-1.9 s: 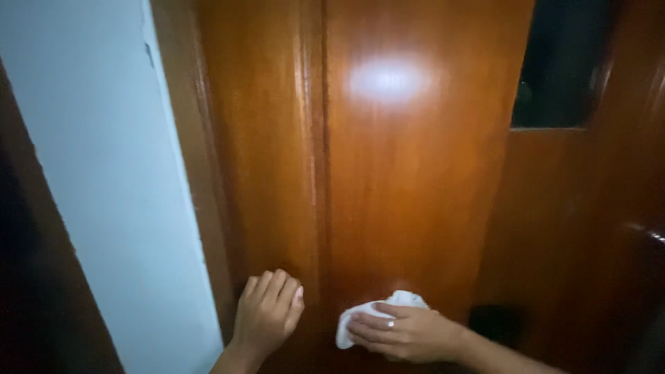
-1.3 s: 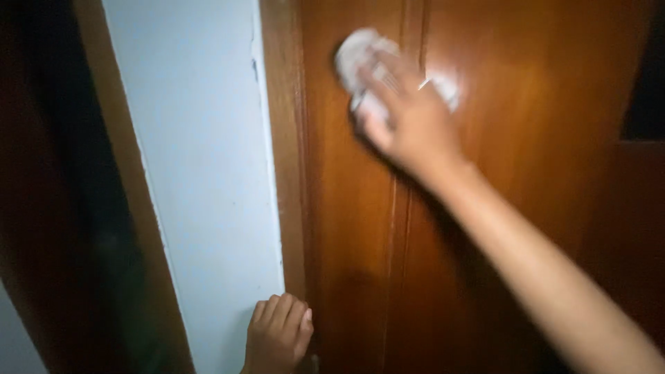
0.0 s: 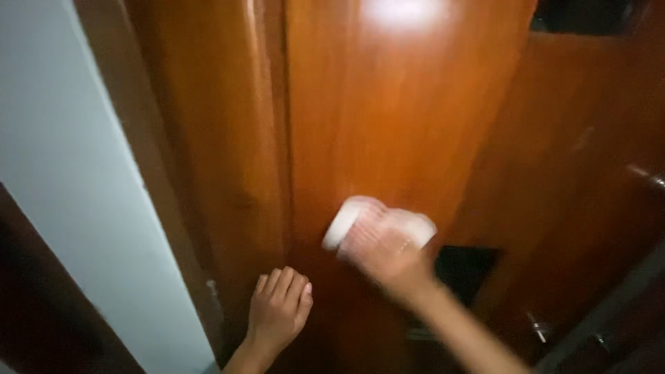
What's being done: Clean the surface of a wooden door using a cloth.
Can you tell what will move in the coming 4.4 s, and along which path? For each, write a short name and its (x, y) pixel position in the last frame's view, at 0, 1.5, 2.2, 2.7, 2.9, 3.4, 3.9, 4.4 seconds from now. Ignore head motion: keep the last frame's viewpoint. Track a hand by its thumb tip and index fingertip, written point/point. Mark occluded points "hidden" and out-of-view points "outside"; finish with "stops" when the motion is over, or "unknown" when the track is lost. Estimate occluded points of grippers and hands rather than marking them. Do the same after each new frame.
white cloth: (376, 229) (440, 263) (423, 285) (429, 361) (427, 333) (430, 199) (426, 197) (414, 321)
left hand: (310, 285)/(304, 286) (344, 292)/(339, 294) (374, 298)/(370, 296) (351, 323)/(347, 320) (353, 318)/(348, 317) (348, 283)/(344, 284) (353, 279)/(348, 281) (357, 298)/(354, 294)
right hand: (363, 253)/(356, 239) (424, 291)/(411, 277) (410, 298)/(406, 283) outside/(404, 372) (417, 360)/(406, 345) (432, 213)/(425, 196) (423, 213)/(420, 195) (398, 340)/(395, 329)

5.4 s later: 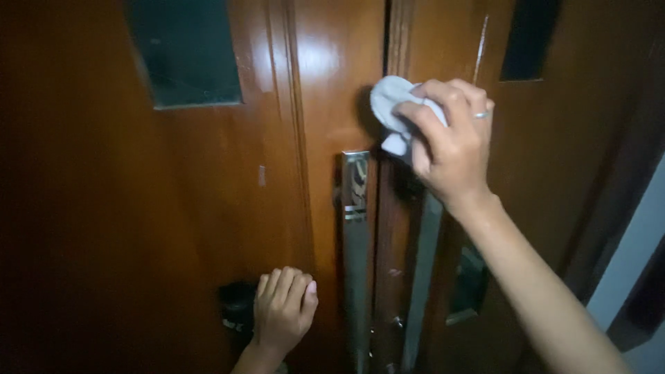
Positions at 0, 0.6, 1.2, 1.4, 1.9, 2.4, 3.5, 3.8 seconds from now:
white cloth: (406, 114) (342, 313) (352, 177) (344, 270) (343, 294) (314, 102) (283, 78) outside
left hand: (313, 279)/(309, 283) (316, 302)/(310, 304) (315, 302)/(310, 305) (313, 318)/(307, 320) (308, 309)/(302, 312) (278, 223)/(272, 225) (238, 85)/(229, 86) (242, 80)/(232, 81)
right hand: (412, 125)/(402, 114) (346, 346)/(334, 338) (341, 212)/(322, 189) (340, 301)/(321, 292) (345, 319)/(326, 320) (300, 143)/(277, 107) (261, 113)/(237, 89) (251, 12)/outside

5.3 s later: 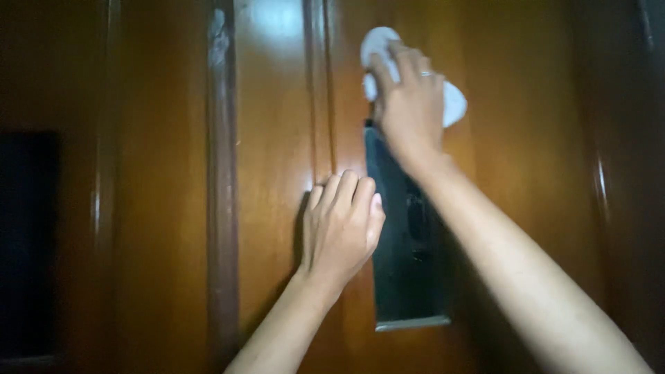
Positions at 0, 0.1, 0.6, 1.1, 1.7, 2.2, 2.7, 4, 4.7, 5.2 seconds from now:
white cloth: (407, 83) (432, 86) (383, 162) (442, 128) (320, 206) (334, 362) (305, 172) (323, 172) (450, 193) (434, 367)
left hand: (379, 201)/(370, 194) (362, 200)/(352, 194) (254, 219)/(248, 221) (219, 256)/(212, 259) (229, 276)/(220, 278) (253, 275)/(244, 276) (262, 284)/(254, 284) (290, 281)/(284, 282) (334, 292)/(329, 294) (339, 311)/(334, 310)
right hand: (379, 90)/(371, 55) (413, 90)/(407, 53) (364, 158)/(358, 143) (420, 129)/(424, 97) (283, 231)/(272, 194) outside (268, 196)/(255, 163) (282, 199)/(275, 165) (413, 207)/(417, 167) outside

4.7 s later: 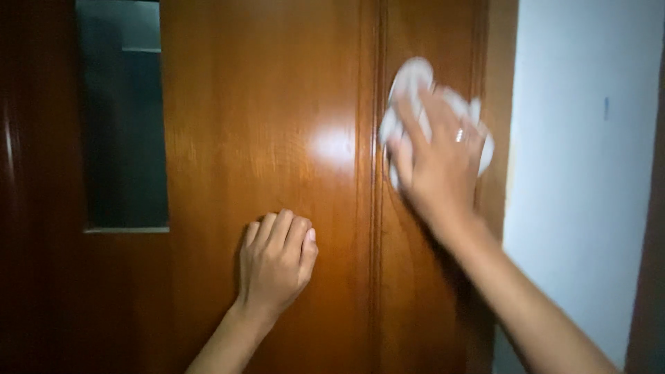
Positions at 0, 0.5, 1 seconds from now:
white cloth: (432, 127) (403, 292) (416, 51)
left hand: (310, 230)/(304, 232) (314, 247)/(309, 247) (268, 300)/(265, 295)
right hand: (392, 142)/(400, 96) (387, 330)/(360, 312) (357, 52)/(369, 15)

